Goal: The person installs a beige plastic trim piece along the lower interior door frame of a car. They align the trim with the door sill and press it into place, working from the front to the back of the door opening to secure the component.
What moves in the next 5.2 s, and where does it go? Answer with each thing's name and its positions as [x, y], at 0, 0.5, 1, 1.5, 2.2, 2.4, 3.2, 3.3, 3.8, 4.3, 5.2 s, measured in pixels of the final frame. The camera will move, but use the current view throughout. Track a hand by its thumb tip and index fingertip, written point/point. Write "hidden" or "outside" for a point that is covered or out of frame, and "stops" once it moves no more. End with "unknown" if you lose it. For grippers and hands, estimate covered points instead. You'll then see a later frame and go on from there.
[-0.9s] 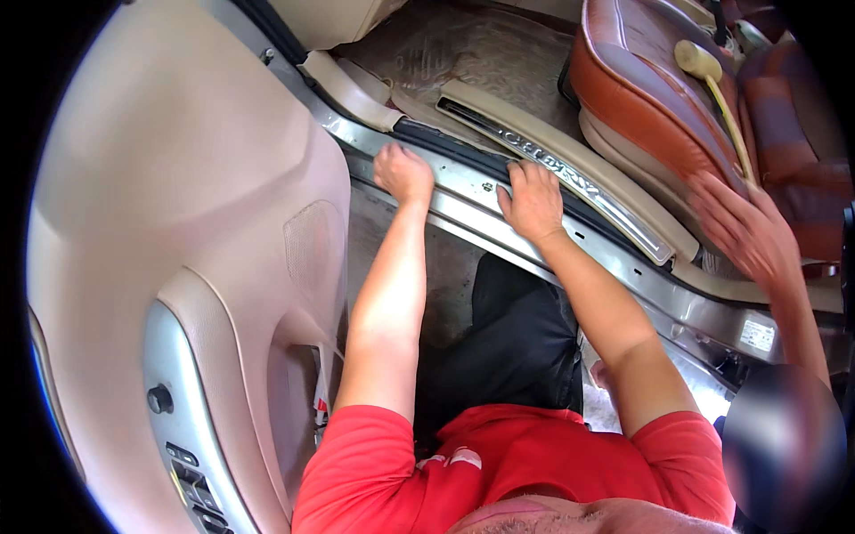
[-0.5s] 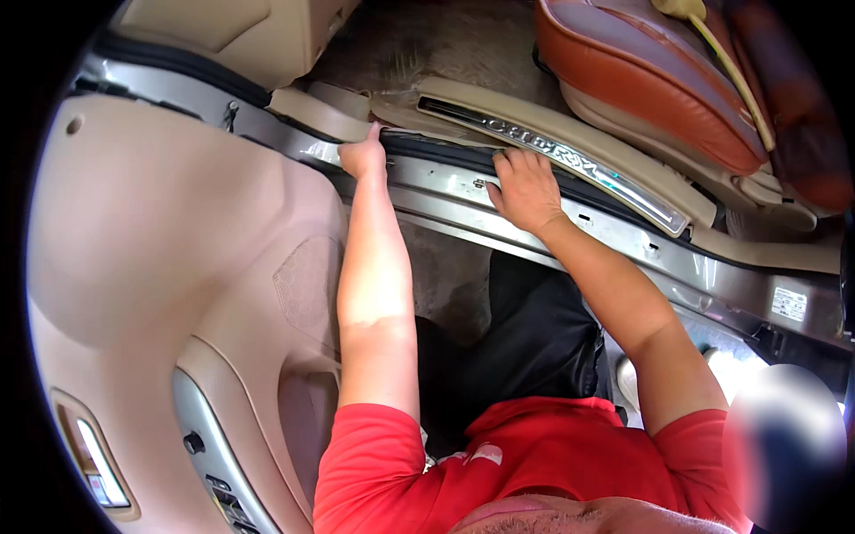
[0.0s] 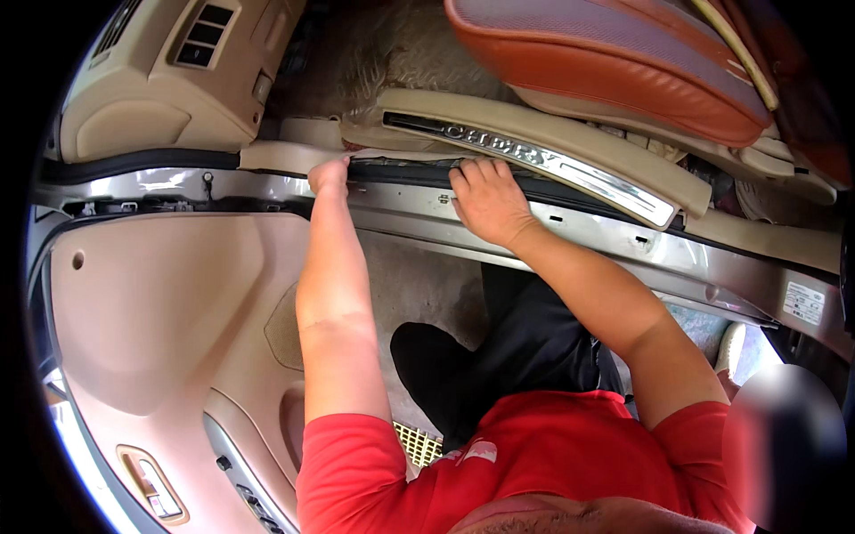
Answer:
left hand: [345, 156]/[334, 168] [335, 163]/[329, 173] [339, 160]/[331, 173] [341, 161]/[330, 176] [319, 155]/[324, 167] [316, 156]/[320, 168] [335, 154]/[328, 160] [334, 155]/[329, 160] [308, 155]/[321, 171] [301, 166]/[316, 188] [304, 158]/[322, 181]
right hand: [461, 195]/[455, 173] [457, 210]/[454, 178] [458, 207]/[455, 178] [462, 206]/[458, 175] [468, 199]/[464, 169] [405, 174]/[410, 155] [262, 181]/[271, 134] [264, 182]/[271, 138] [434, 157]/[444, 141] [428, 169]/[436, 159] [430, 184]/[435, 157]

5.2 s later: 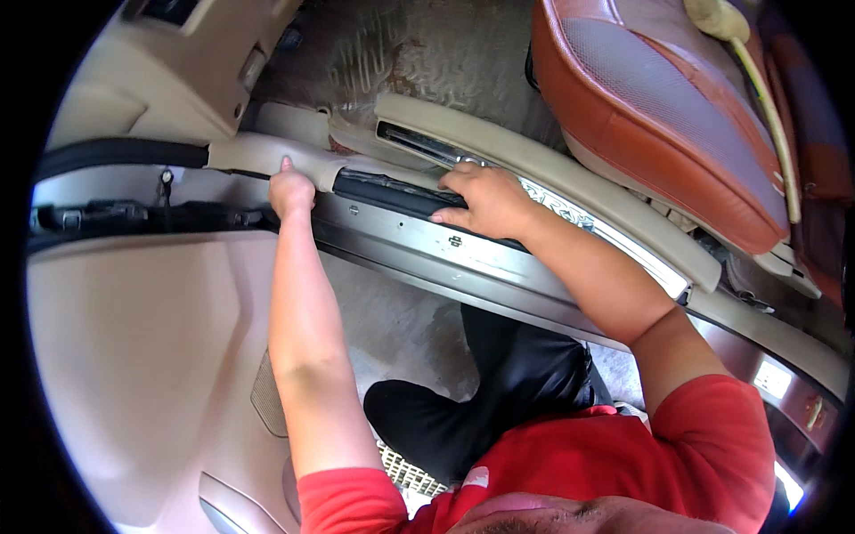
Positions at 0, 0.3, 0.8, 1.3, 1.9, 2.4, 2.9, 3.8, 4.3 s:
left hand: [285, 152]/[301, 181] [287, 148]/[298, 172] [436, 303]/[403, 292] outside/[511, 532] outside unknown
right hand: [441, 218]/[449, 185] [518, 252]/[531, 209] [510, 263]/[531, 206] [544, 495]/[555, 472] outside/[598, 532] [673, 464]/[682, 444] outside outside unknown

